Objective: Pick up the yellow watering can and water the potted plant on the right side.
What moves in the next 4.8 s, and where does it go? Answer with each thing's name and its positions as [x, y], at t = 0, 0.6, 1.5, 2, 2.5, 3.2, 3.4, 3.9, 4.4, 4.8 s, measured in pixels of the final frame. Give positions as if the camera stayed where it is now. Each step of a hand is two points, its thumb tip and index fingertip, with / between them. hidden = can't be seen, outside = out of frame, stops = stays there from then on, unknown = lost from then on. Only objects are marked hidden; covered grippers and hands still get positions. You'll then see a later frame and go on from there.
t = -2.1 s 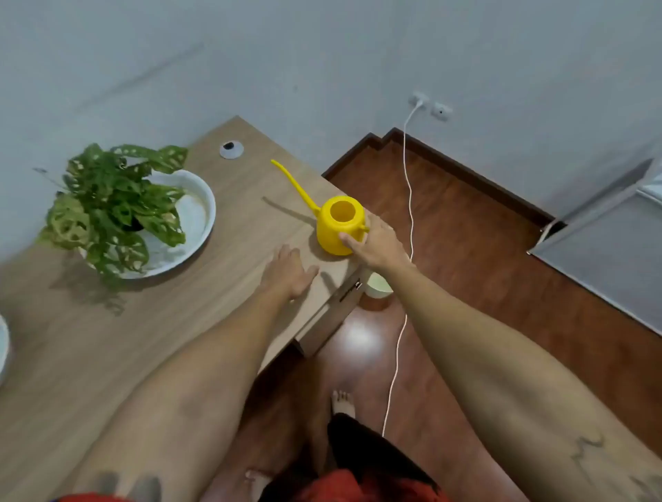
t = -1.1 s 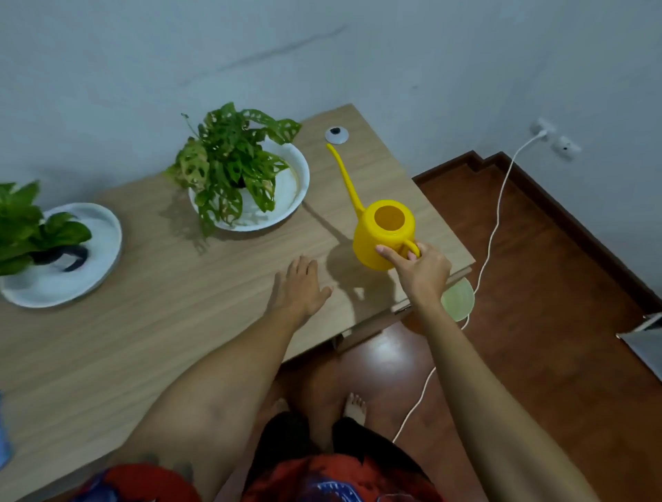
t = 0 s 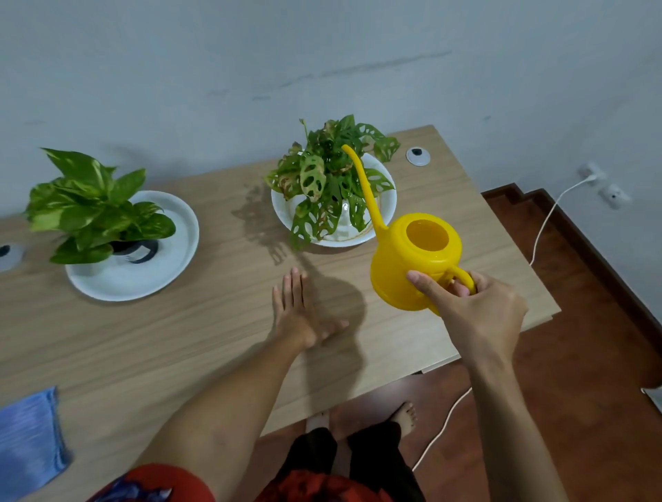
yellow watering can: [415, 261] [410, 253] [409, 254] [409, 257] [403, 260] [426, 254] [431, 252] [437, 248] [436, 234] [437, 221]
right hand: [411, 272]/[459, 309] [405, 260]/[449, 292] [406, 256]/[453, 290] [408, 262]/[457, 297] [399, 263]/[451, 296] [427, 254]/[466, 284] [428, 252]/[470, 285] [434, 246]/[476, 273] [430, 230]/[471, 253] [433, 213]/[472, 237]

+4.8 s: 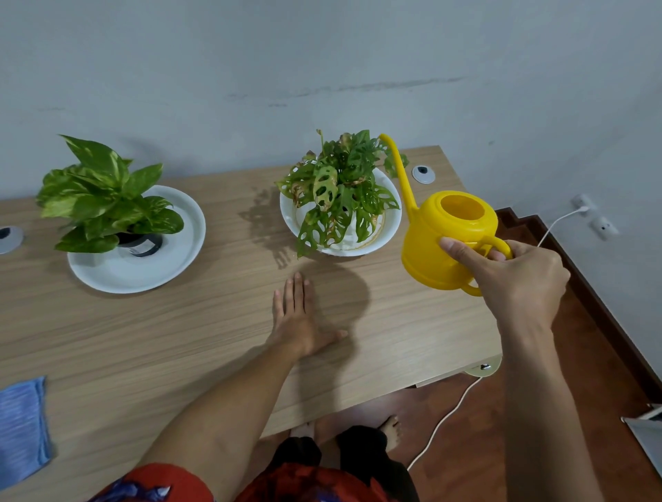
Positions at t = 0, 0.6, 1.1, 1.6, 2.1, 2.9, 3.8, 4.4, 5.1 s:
yellow watering can: [448, 239] [458, 231] [450, 229] [440, 222] [430, 222] [417, 227] [407, 240] [429, 248] [291, 244]
left hand: [349, 329]/[301, 278] [350, 327]/[300, 279] [349, 328]/[301, 278] [345, 330]/[302, 279] [342, 329]/[302, 279] [348, 329]/[302, 278] [348, 330]/[302, 279] [345, 329]/[301, 279] [257, 327]/[223, 294]
right hand: [447, 231]/[479, 257] [456, 220]/[491, 244] [449, 220]/[484, 239] [439, 214]/[468, 236] [428, 214]/[460, 234] [414, 223]/[446, 245] [403, 238]/[438, 261] [430, 247]/[464, 277] [290, 256]/[342, 281]

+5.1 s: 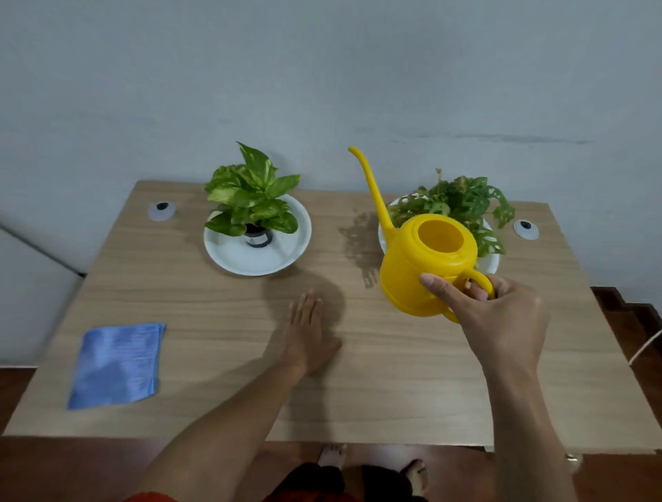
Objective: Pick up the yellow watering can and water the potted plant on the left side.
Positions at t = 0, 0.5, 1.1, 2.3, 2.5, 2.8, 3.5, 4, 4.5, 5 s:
yellow watering can: [426, 264] [323, 259] [304, 249] [323, 243] [318, 235] [312, 227] [309, 216] [312, 216] [306, 215] [300, 215]
left hand: [339, 336]/[316, 296] [284, 334]/[249, 302] stops
right hand: [426, 274]/[466, 310] [315, 266]/[371, 290] [298, 256]/[356, 277] [318, 249]/[368, 271] [312, 239]/[363, 260] [305, 231]/[354, 249] [302, 215]/[352, 235] [304, 213]/[352, 232] [297, 213]/[346, 232] [290, 212]/[338, 230]

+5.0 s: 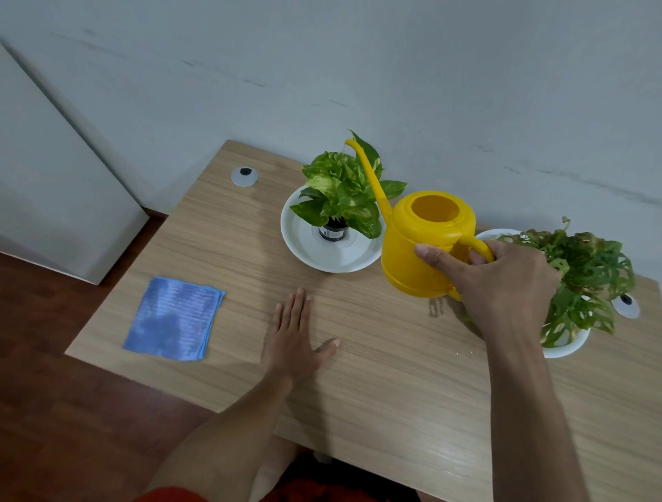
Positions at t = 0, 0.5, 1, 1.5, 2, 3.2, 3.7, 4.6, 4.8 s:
yellow watering can: [427, 243] [417, 254] [418, 266] [422, 278] [423, 285] [445, 305] [444, 310] [449, 286] [446, 278]
right hand: [420, 239]/[466, 272] [409, 254]/[461, 285] [412, 268]/[455, 297] [420, 282]/[461, 314] [418, 291]/[475, 327] [441, 314]/[488, 351] [441, 318]/[477, 349] [446, 291]/[482, 319] [443, 281]/[483, 313]

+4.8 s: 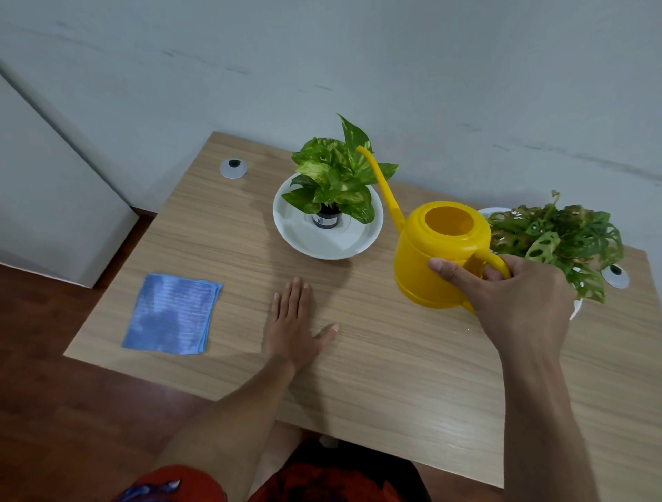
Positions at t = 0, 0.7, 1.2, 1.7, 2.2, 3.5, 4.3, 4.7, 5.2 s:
yellow watering can: [441, 254] [436, 227] [435, 218] [435, 214] [429, 208] [421, 204] [425, 224] [433, 238] [458, 258]
right hand: [438, 256]/[478, 286] [429, 225]/[484, 260] [430, 216]/[480, 251] [428, 209]/[473, 238] [423, 200]/[471, 232] [413, 197]/[465, 225] [424, 223]/[471, 251] [432, 241]/[483, 268] [460, 270]/[530, 304]

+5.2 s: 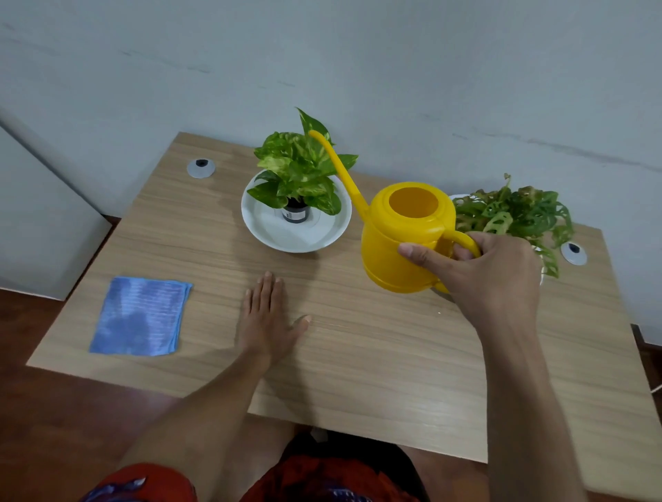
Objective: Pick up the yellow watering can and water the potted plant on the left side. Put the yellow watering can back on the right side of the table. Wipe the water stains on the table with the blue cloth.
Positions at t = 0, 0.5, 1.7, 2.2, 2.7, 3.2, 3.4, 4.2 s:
yellow watering can: [407, 237] [485, 276] [635, 449] [630, 442] stops
blue cloth: [141, 316] [141, 316] [141, 316] [141, 316] [141, 316] [141, 316] [143, 315] [185, 285]
left hand: [308, 314]/[273, 279] [335, 313]/[301, 282] [537, 429]/[516, 374] [538, 424]/[518, 372] [420, 372]/[397, 331] [233, 323]/[215, 292] [159, 307]/[150, 292] [210, 291]/[209, 263]
right hand: [401, 245]/[468, 273] [504, 311]/[546, 351] [660, 472]/outside outside [464, 375]/[472, 352] [290, 337]/[303, 314] [266, 343]/[286, 311] [266, 344]/[282, 308]

